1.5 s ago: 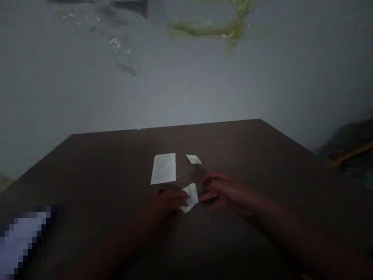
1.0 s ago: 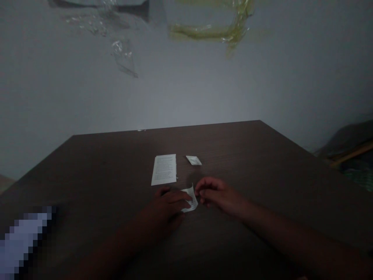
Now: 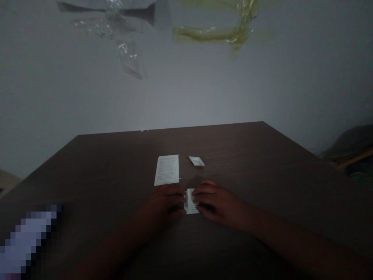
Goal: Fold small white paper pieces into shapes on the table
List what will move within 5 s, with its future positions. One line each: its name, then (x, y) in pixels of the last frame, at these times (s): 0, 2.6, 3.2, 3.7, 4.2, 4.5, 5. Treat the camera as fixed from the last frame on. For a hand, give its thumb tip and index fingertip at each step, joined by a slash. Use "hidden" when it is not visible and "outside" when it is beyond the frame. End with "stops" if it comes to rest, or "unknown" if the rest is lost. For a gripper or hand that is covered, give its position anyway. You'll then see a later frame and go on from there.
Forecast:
left hand: (181, 211)/(186, 206) (174, 215)/(189, 213) (174, 214)/(188, 215) (174, 214)/(186, 214) (179, 209)/(184, 212) stops
right hand: (197, 209)/(191, 207) (195, 234)/(183, 215) (195, 232)/(183, 213) (195, 234)/(183, 214) (195, 235)/(181, 213) (195, 238)/(180, 213) (195, 230)/(182, 212)

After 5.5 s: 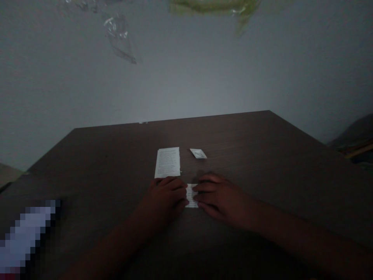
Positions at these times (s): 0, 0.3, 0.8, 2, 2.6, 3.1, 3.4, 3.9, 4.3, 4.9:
left hand: (182, 202)/(186, 202) (181, 202)/(184, 203) (181, 200)/(191, 194) (193, 211)/(191, 205) (182, 207)/(192, 198) (183, 200)/(191, 204) (184, 203)/(193, 204) (176, 204)/(182, 207) (182, 202)/(190, 204) (169, 193)/(172, 198)
right hand: (199, 205)/(192, 203) (197, 190)/(198, 193) (199, 204)/(197, 192) (198, 192)/(200, 189) (202, 194)/(198, 197) (198, 199)/(195, 194) (198, 200)/(196, 204) (200, 202)/(195, 204) (200, 200)/(199, 204) (204, 195)/(199, 200)

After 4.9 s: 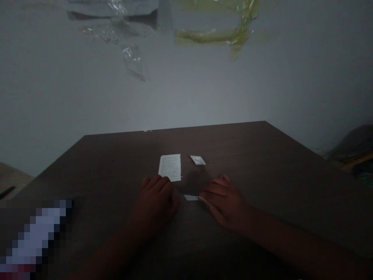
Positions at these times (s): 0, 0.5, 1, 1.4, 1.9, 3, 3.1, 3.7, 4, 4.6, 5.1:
small white printed paper: (194, 198) (194, 207) (191, 202) (195, 211) (194, 198) (193, 198) (193, 203) (192, 202) (194, 206) (192, 201) (197, 201)
left hand: (170, 196)/(173, 200) (186, 207)/(192, 212) (178, 201)/(182, 207) (188, 208)/(192, 215) (170, 193)/(173, 201) (172, 192)/(174, 199) (180, 199)/(187, 206) (172, 196)/(175, 205) (182, 203)/(189, 209) (174, 198)/(177, 205) (184, 200)/(188, 206)
right hand: (203, 197)/(199, 202) (198, 205)/(196, 210) (200, 202)/(195, 204) (199, 208)/(195, 213) (206, 198)/(199, 200) (205, 198)/(199, 200) (201, 202)/(197, 205) (204, 202)/(196, 202) (200, 204)/(194, 206) (203, 201)/(196, 203) (198, 202)/(193, 201)

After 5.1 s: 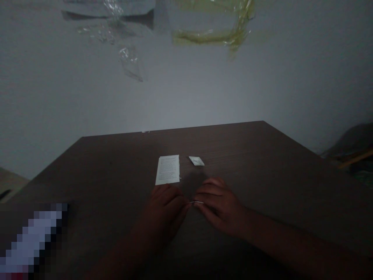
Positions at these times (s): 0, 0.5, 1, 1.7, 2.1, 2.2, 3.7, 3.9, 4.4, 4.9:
small white printed paper: (196, 202) (194, 206) (192, 204) (187, 198) (192, 202) (192, 202) (192, 211) (193, 200) (198, 201) (192, 202)
left hand: (182, 201)/(187, 208) (187, 208)/(189, 223) (188, 205)/(188, 219) (183, 203)/(183, 217) (186, 208)/(188, 221) (186, 208)/(189, 221) (184, 200)/(188, 202) (184, 204)/(195, 196) (183, 207)/(194, 206) (184, 205)/(192, 210)
right hand: (197, 203)/(192, 202) (203, 202)/(204, 212) (201, 203)/(196, 206) (207, 190)/(203, 193) (199, 208)/(196, 209) (199, 208)/(196, 210) (198, 209)/(196, 213) (194, 208)/(194, 210) (192, 202)/(196, 202) (193, 209)/(194, 213)

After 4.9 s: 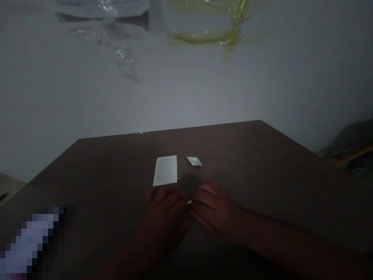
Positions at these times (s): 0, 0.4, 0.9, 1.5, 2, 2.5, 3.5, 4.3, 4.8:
left hand: (181, 206)/(189, 211) (170, 195)/(175, 200) (181, 205)/(190, 211) (177, 205)/(184, 211) (182, 207)/(191, 214) (172, 202)/(180, 204) (167, 199)/(173, 200) (187, 213)/(191, 223) (187, 214)/(189, 222)
right hand: (190, 209)/(192, 214) (195, 201)/(196, 207) (190, 209)/(192, 214) (193, 208)/(193, 213) (193, 208)/(194, 215) (196, 205)/(195, 211) (197, 201)/(197, 208) (201, 207)/(203, 216) (199, 208)/(194, 214)

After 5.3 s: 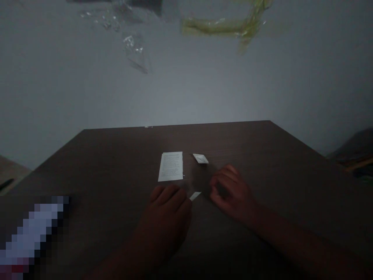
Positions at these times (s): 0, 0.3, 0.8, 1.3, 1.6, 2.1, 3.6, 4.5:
small white printed paper: (194, 197) (197, 203) (197, 198) (197, 204) (197, 205) (198, 203) (193, 200) (193, 201)
left hand: (186, 204)/(188, 215) (191, 209)/(194, 219) (187, 196)/(191, 202) (189, 201)/(196, 201) (188, 203)/(196, 203) (189, 211)/(197, 202) (191, 207)/(195, 201) (185, 202)/(192, 187)
right hand: (213, 189)/(211, 192) (204, 205)/(200, 211) (211, 192)/(207, 191) (201, 201)/(196, 194) (201, 200)/(197, 198) (211, 194)/(200, 196) (201, 204)/(200, 203) (203, 190)/(204, 194)

